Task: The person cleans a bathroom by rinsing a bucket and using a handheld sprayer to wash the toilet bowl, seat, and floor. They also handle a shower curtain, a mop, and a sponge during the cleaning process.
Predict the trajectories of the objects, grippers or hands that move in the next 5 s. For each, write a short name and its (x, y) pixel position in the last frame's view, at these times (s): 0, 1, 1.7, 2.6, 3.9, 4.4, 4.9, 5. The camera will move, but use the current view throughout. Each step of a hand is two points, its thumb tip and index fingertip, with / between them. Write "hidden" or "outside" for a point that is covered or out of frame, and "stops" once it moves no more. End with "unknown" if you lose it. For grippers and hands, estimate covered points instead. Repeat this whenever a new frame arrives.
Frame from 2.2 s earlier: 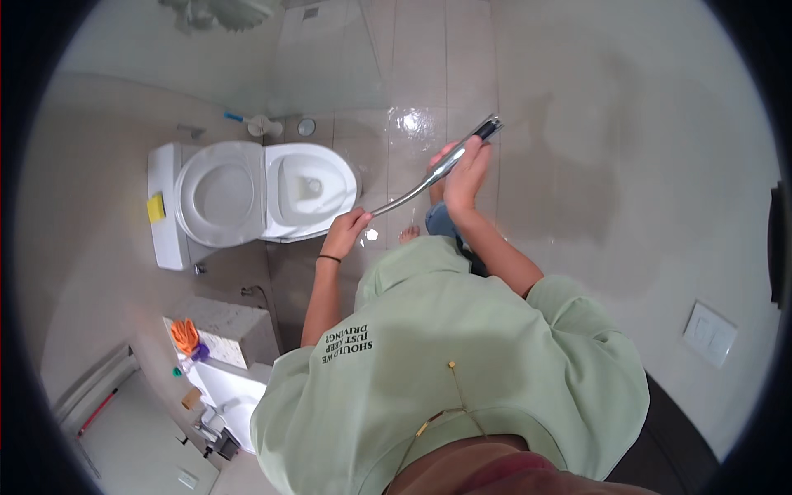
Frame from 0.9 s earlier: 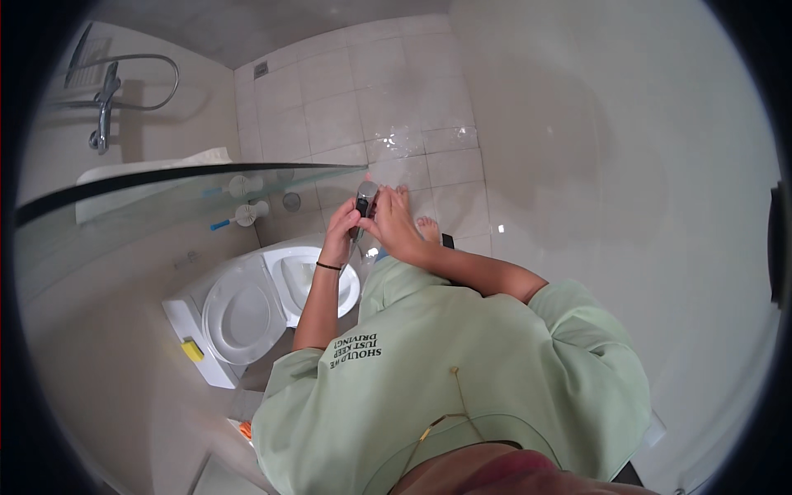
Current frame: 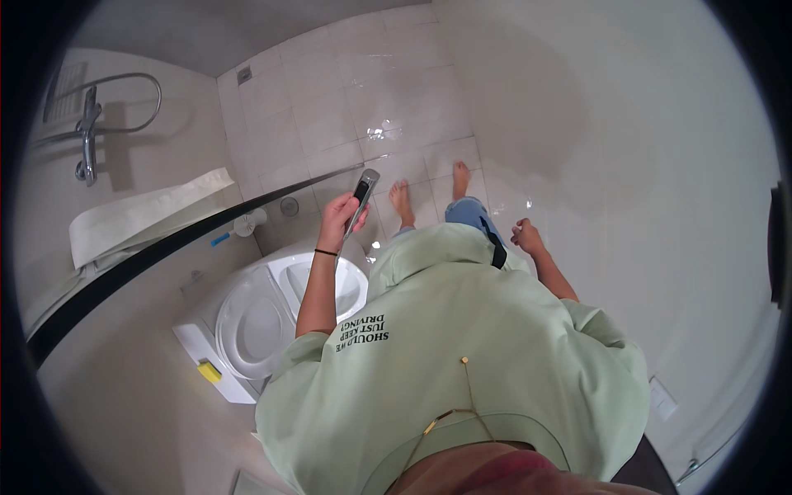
chrome handheld bidet sprayer: (364, 191) (388, 185) (382, 198) (375, 189) (362, 162) (354, 164) (374, 165) (375, 167)
left hand: (354, 198)/(367, 207) (386, 190)/(390, 199) (383, 208)/(380, 208) (370, 194)/(380, 202) (369, 162)/(363, 176) (362, 162)/(356, 177) (383, 166)/(371, 175) (385, 168)/(374, 178)
right hand: (512, 228)/(517, 224) (516, 139)/(518, 136) (513, 146)/(516, 143) (508, 158)/(509, 154) (509, 150)/(512, 149) (513, 154)/(517, 154) stops

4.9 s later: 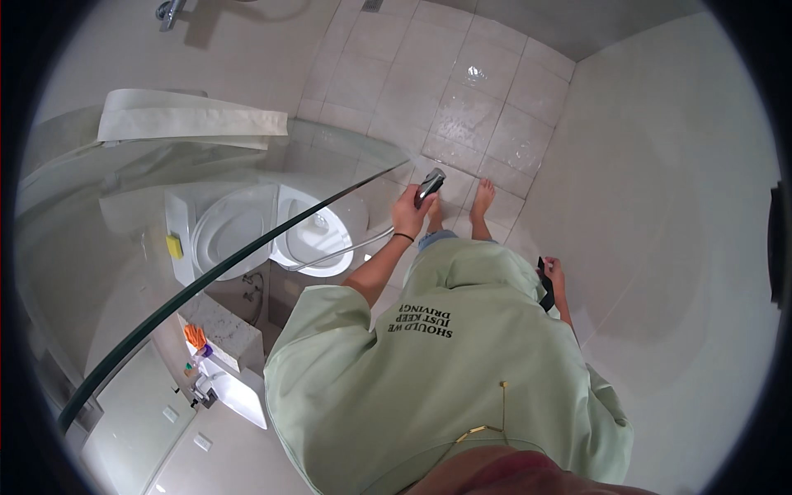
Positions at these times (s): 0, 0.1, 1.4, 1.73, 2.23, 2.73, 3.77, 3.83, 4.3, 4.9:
chrome handheld bidet sprayer: (428, 187) (428, 190) (435, 198) (434, 200) (428, 188) (437, 205) (420, 221) (417, 222) (415, 220) (411, 222)
left hand: (435, 194)/(420, 193) (435, 197)/(420, 197) (440, 210)/(429, 196) (439, 210)/(429, 200) (425, 195)/(419, 206) (429, 209)/(423, 216) (410, 228)/(408, 227) stops

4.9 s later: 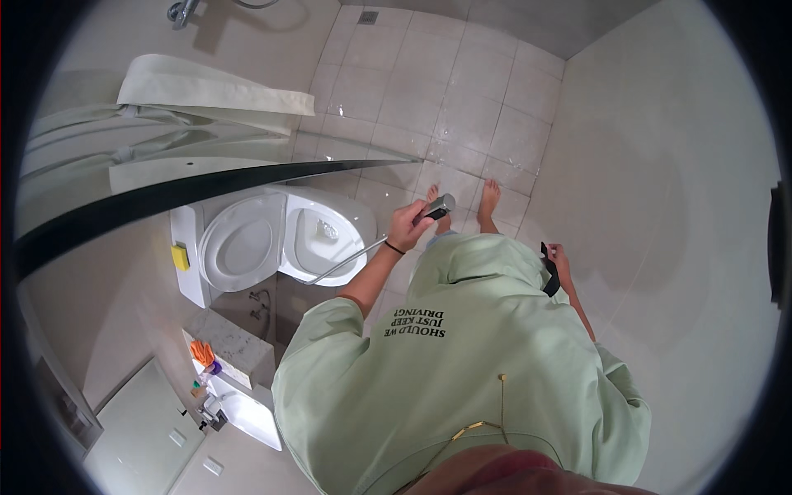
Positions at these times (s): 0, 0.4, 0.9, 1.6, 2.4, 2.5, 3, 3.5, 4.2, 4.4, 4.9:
chrome handheld bidet sprayer: (434, 209) (435, 209) (436, 212) (415, 288) (296, 337) (288, 342) (272, 346) (262, 347) (246, 327) (269, 310) (283, 308)
yellow and green sponge: (179, 257) (179, 257) (179, 257) (179, 257) (179, 257) (179, 257) (179, 257) (179, 257) (247, 263) (304, 255) (340, 256)
left hand: (435, 219)/(426, 212) (435, 220)/(428, 210) (431, 222)/(427, 214) (414, 295)/(411, 296) (290, 341)/(301, 336) (283, 343)/(293, 339) (266, 351)/(282, 349) (263, 354)/(274, 351) (245, 334)/(260, 334) (265, 316)/(281, 320) (277, 314)/(293, 317)
right hand: (546, 245)/(550, 246) (545, 244)/(549, 245) (540, 238)/(544, 239) (542, 214)/(546, 212) (476, 238)/(485, 231) (463, 250)/(473, 241) (410, 251)/(420, 238) (192, 259)/(190, 242) (232, 262)/(235, 255) (291, 251)/(298, 251) (328, 245)/(332, 252)

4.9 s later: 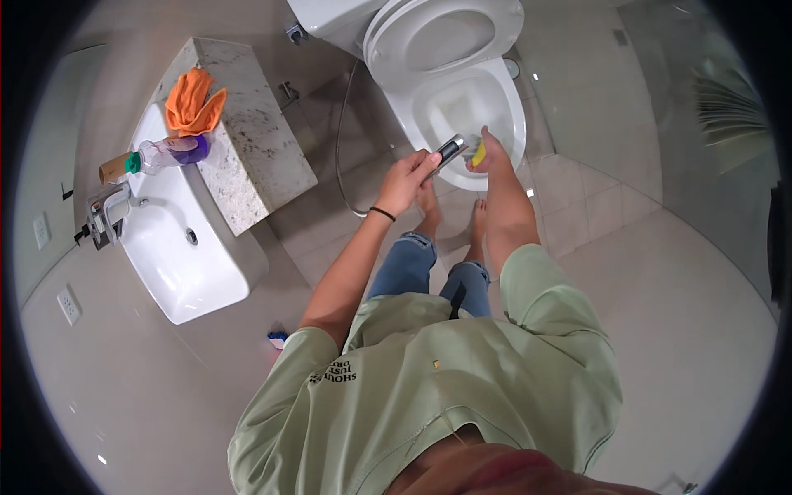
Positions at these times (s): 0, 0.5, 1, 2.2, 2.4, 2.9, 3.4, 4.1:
chrome handheld bidet sprayer: (444, 153) (469, 159) (398, 116) (391, 35) (398, 37) (373, 67) (189, 116) (222, 139)
yellow and green sponge: (476, 151) (486, 152) (489, 162) (536, 193) (534, 177) (530, 22) outside outside
left hand: (435, 153)/(433, 174) (462, 159)/(455, 175) (394, 114)/(400, 134) (382, 47)/(373, 53) (386, 48)/(375, 44) (354, 87)/(357, 88) (158, 130)/(216, 139) (204, 153)/(247, 157)
right hand: (477, 131)/(471, 140) (490, 135)/(483, 132) (492, 144)/(490, 147) (549, 172)/(538, 180) (555, 151)/(539, 161) (506, 2)/outside outside outside

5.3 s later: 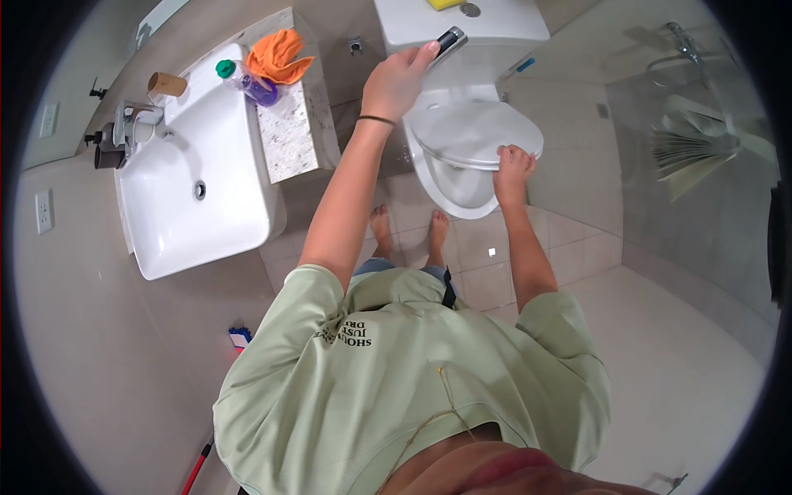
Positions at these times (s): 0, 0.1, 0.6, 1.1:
chrome handheld bidet sprayer: (441, 47) (455, 39) (469, 18) (452, 23)
left hand: (432, 46)/(426, 70) (450, 41)/(433, 53) (471, 15)/(448, 26) (453, 22)/(430, 36)

